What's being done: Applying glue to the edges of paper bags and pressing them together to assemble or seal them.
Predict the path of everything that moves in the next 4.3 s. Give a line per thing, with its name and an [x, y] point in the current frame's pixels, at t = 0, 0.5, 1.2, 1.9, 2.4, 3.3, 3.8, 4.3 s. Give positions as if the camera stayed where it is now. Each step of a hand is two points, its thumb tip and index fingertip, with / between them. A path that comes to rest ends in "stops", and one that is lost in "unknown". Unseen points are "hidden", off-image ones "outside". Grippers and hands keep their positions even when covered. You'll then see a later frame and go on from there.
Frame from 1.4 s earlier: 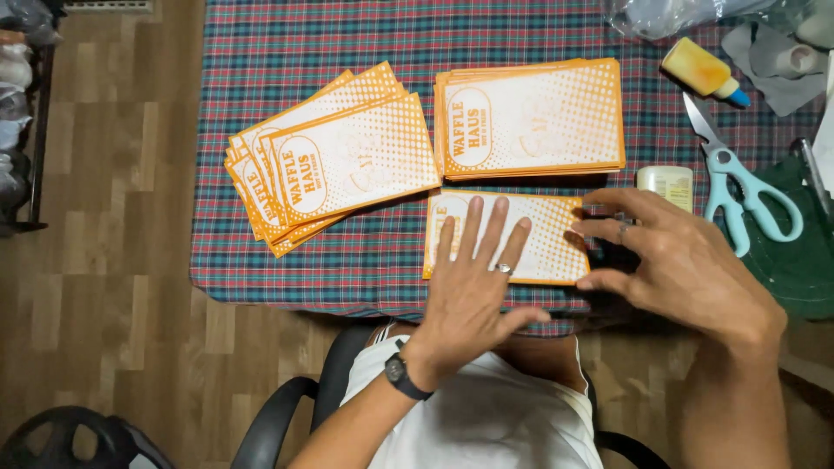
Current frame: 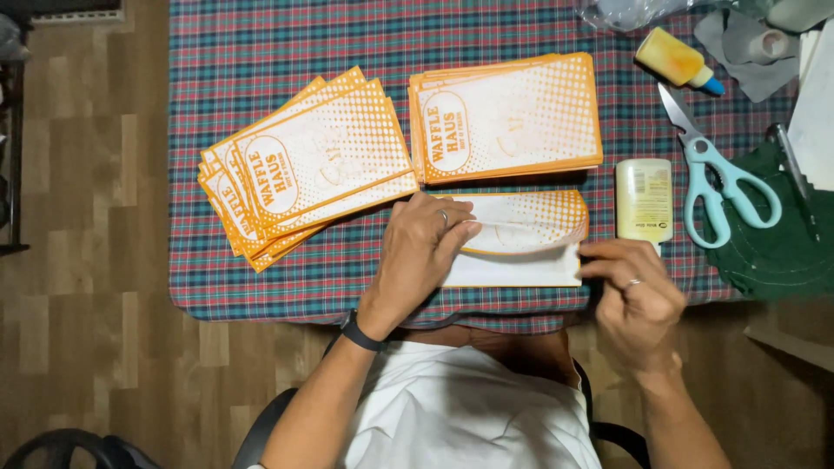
orange and white Waffle Haus paper bag: [502, 237] [505, 239] [499, 206] [498, 201] [495, 202] [499, 198] [495, 200] [518, 206]
pale yellow glue bottle with red tip: [644, 205] [644, 205] [692, 215] [654, 206] [695, 272] [539, 288] [626, 249] [647, 221]
left hand: [480, 226]/[474, 224] [567, 287]/[575, 267] [557, 284]/[548, 196] [554, 304]/[547, 192] [551, 296]/[544, 198] [535, 230]/[542, 211] [537, 255]/[546, 234] [537, 215]/[526, 156]
right hand: [610, 259]/[576, 279] [620, 265]/[579, 244] [655, 230]/[692, 203] [625, 213]/[661, 199] [669, 285]/[706, 260] [503, 298]/[533, 273] [618, 268]/[634, 238] [667, 218]/[692, 215]

